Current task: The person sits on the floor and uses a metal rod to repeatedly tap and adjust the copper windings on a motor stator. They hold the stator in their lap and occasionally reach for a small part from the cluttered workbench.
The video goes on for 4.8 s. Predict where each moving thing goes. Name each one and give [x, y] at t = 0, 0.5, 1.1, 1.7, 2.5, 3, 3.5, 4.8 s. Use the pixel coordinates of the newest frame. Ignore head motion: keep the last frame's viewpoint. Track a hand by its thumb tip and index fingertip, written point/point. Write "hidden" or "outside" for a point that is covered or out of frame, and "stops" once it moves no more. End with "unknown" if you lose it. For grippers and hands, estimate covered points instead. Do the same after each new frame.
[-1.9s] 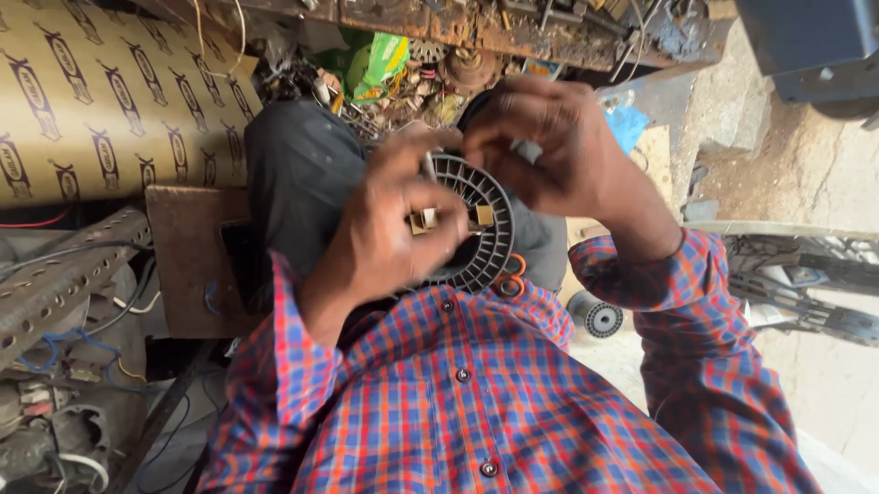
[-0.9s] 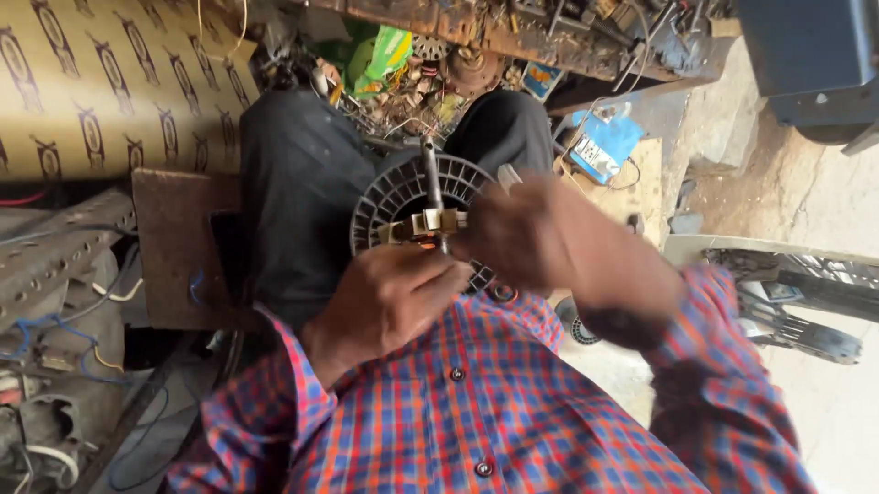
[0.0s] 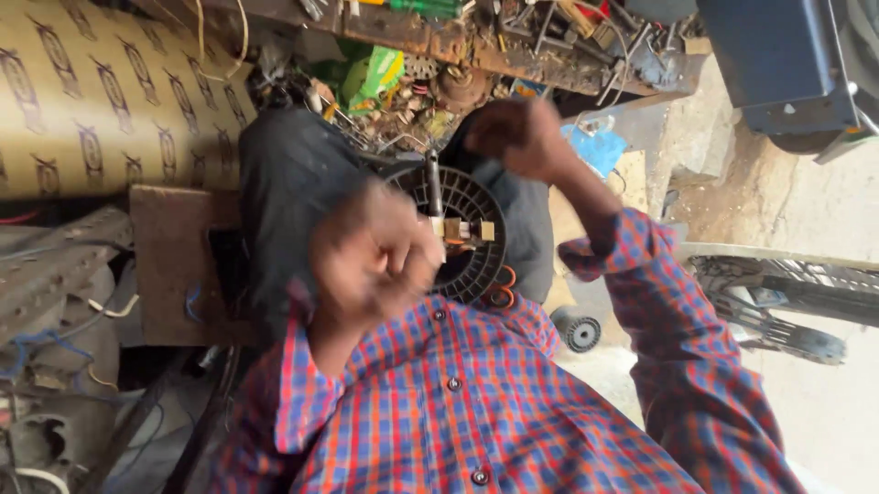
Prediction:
motor stator with copper windings and metal shaft: [442, 233] [427, 244] [434, 249] [426, 241] [427, 249] [429, 246] [412, 241] [430, 226]
left hand: [426, 235]/[419, 234] [434, 287]/[439, 270] [451, 225]/[451, 217] [453, 201]/[443, 188] [430, 280]/[426, 274] [431, 259]/[437, 199] [415, 254]/[401, 205] [423, 234]/[425, 220]
right hand: [478, 135]/[477, 129] [479, 288]/[459, 268] [479, 348]/[473, 330] [484, 276]/[475, 266] [465, 248]/[453, 241] [565, 145]/[572, 150] [635, 63]/[647, 47] [439, 172]/[439, 166]

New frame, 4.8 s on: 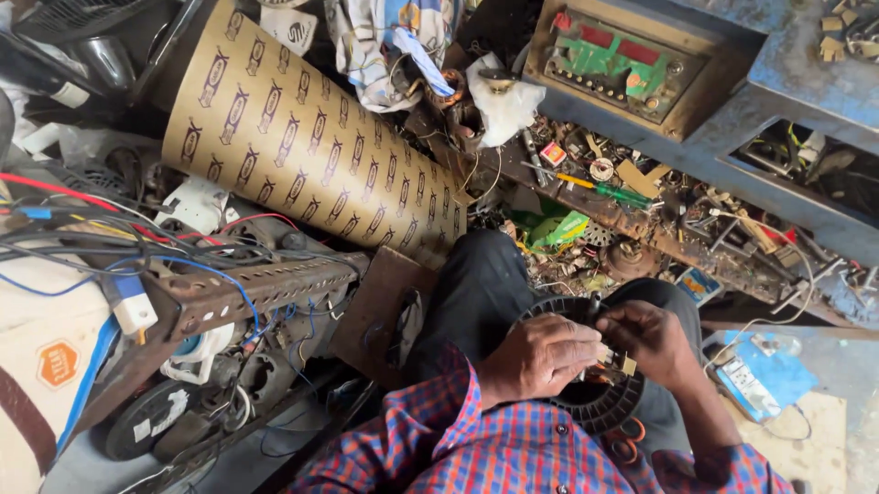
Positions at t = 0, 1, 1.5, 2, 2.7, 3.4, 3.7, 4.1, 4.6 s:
motor stator with copper windings and metal shaft: [599, 362] [585, 367] [586, 373] [591, 378] [597, 376] [598, 373] [586, 374] [595, 372] [584, 381]
left hand: [589, 368]/[597, 355] [592, 420]/[596, 415] [618, 358]/[615, 341] [633, 356]/[618, 343] [611, 349]/[602, 342] [594, 376]/[589, 369] [623, 359]/[620, 345] [578, 385]/[575, 380] [607, 354]/[607, 344]
right hand: [606, 328]/[606, 324] [612, 447]/[611, 425] [635, 442]/[639, 444] [694, 313]/[697, 307] [672, 306]/[677, 300] [651, 325]/[647, 322] [623, 476]/[636, 476] [659, 325]/[654, 316] [667, 410]/[659, 397]

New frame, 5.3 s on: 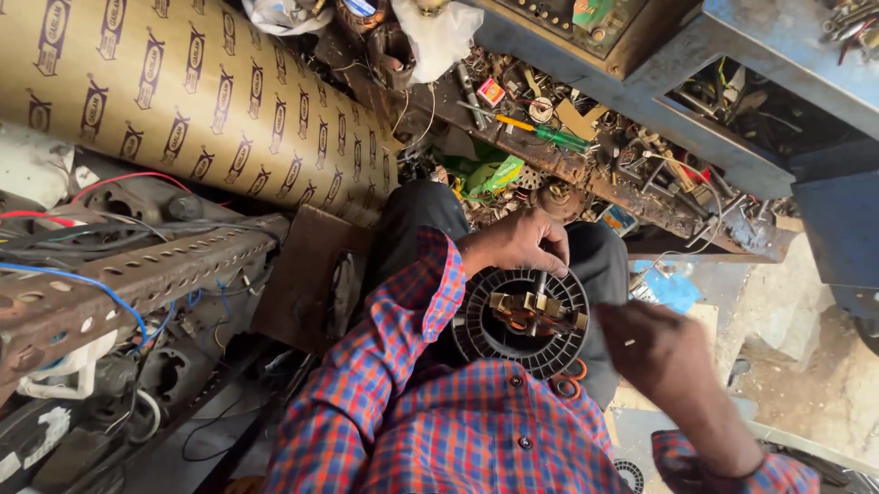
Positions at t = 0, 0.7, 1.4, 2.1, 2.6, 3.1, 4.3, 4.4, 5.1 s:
motor stator with copper windings and metal shaft: [536, 312] [531, 324] [536, 327] [536, 326] [556, 326] [546, 322] [550, 325] [546, 328] [532, 327]
left hand: [558, 278]/[560, 268] [535, 383]/[537, 374] [544, 368]/[539, 362] [577, 296]/[570, 282] [543, 308]/[537, 308] [555, 352]/[563, 341] [586, 355]/[585, 324] [555, 376]/[553, 362] [564, 299]/[558, 288]
right hand: [606, 323]/[598, 312] [571, 347]/[557, 327] [592, 334]/[597, 322] [581, 371]/[581, 364] [592, 261]/[592, 256] [585, 397]/[563, 368] [639, 335]/[638, 334] [612, 403]/[613, 388] [576, 387]/[571, 373]

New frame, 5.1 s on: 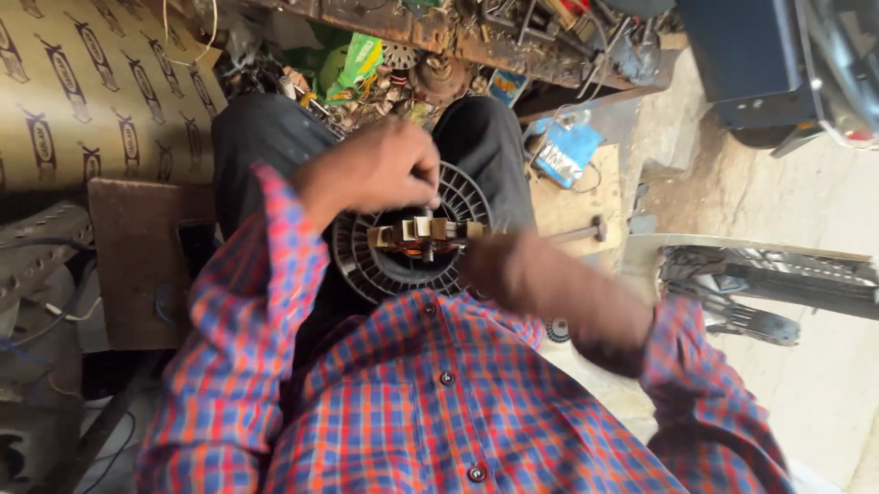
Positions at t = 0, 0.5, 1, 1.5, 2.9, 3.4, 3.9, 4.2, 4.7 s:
motor stator with copper windings and metal shaft: [426, 233] [439, 237] [439, 237] [428, 236] [426, 231] [426, 233] [443, 235] [428, 234] [432, 234]
left hand: [452, 189]/[443, 178] [453, 231]/[439, 229] [457, 249]/[457, 238] [478, 191]/[443, 176] [450, 277]/[462, 261] [463, 193]/[454, 173] [434, 221]/[423, 221] [453, 187]/[439, 175] [474, 191]/[449, 176]
right hand: [486, 280]/[477, 269] [486, 120]/[491, 116] [477, 329]/[461, 310] [498, 129]/[507, 123] [484, 300]/[452, 281] [502, 249]/[488, 224] [483, 125]/[476, 117] [489, 315]/[494, 307] [509, 118]/[511, 113]

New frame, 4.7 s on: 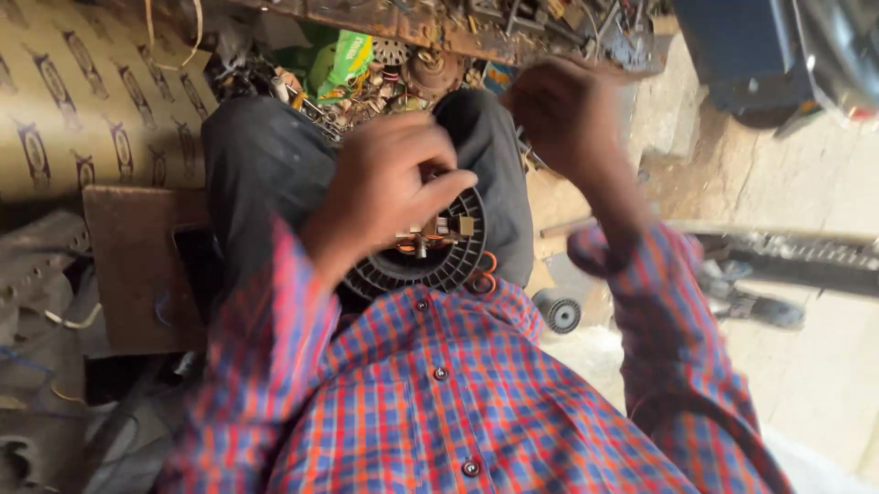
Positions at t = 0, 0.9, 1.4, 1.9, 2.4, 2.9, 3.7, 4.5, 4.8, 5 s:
left hand: [465, 186]/[439, 172] [448, 179]/[435, 166] [430, 219]/[418, 221] [416, 277]/[422, 264] [447, 195]/[442, 179] [462, 181]/[439, 169] [464, 193]/[437, 185] [429, 221]/[419, 216] [435, 195]/[426, 183] [432, 266]/[438, 256]
right hand: [500, 110]/[502, 105] [496, 226]/[469, 216] [472, 118]/[465, 108] [463, 228]/[445, 221] [480, 303]/[483, 294] [514, 118]/[514, 108] [482, 124]/[485, 117] [475, 114]/[472, 108] [486, 285]/[475, 275] [472, 301]/[456, 284]

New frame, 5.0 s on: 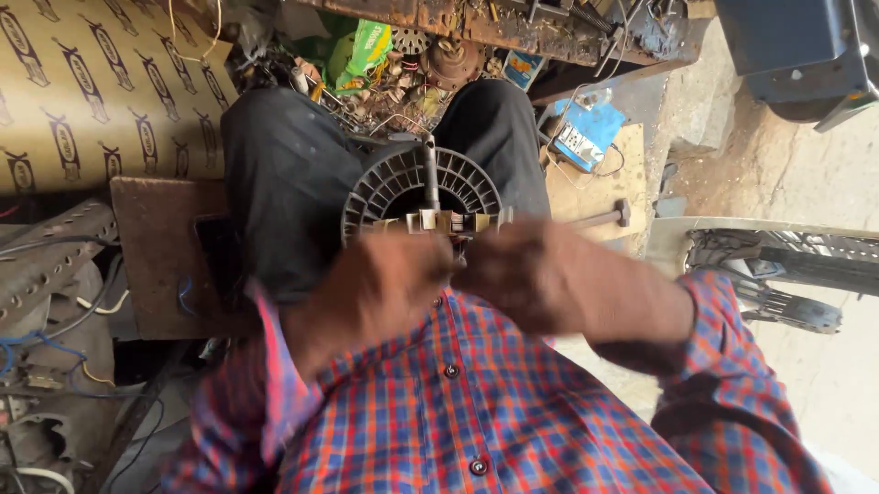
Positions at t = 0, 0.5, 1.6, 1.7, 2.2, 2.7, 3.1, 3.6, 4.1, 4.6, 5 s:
left hand: [448, 262]/[455, 252] [474, 174]/[465, 155] [440, 271]/[440, 263] [439, 251]/[432, 249] [456, 188]/[450, 174] [448, 193]/[433, 186] [466, 226]/[458, 219] [471, 171]/[462, 155] [436, 233]/[422, 232] [448, 258]/[453, 240] [479, 178]/[452, 151]
right hand: [488, 298]/[472, 280] [532, 192]/[513, 177] [476, 255]/[461, 245] [466, 156]/[461, 150] [511, 272]/[494, 262] [510, 104]/[504, 93] [508, 304]/[478, 283] [543, 169]/[523, 162] [481, 131]/[474, 130] [480, 293]/[456, 271] [515, 129]/[518, 125]

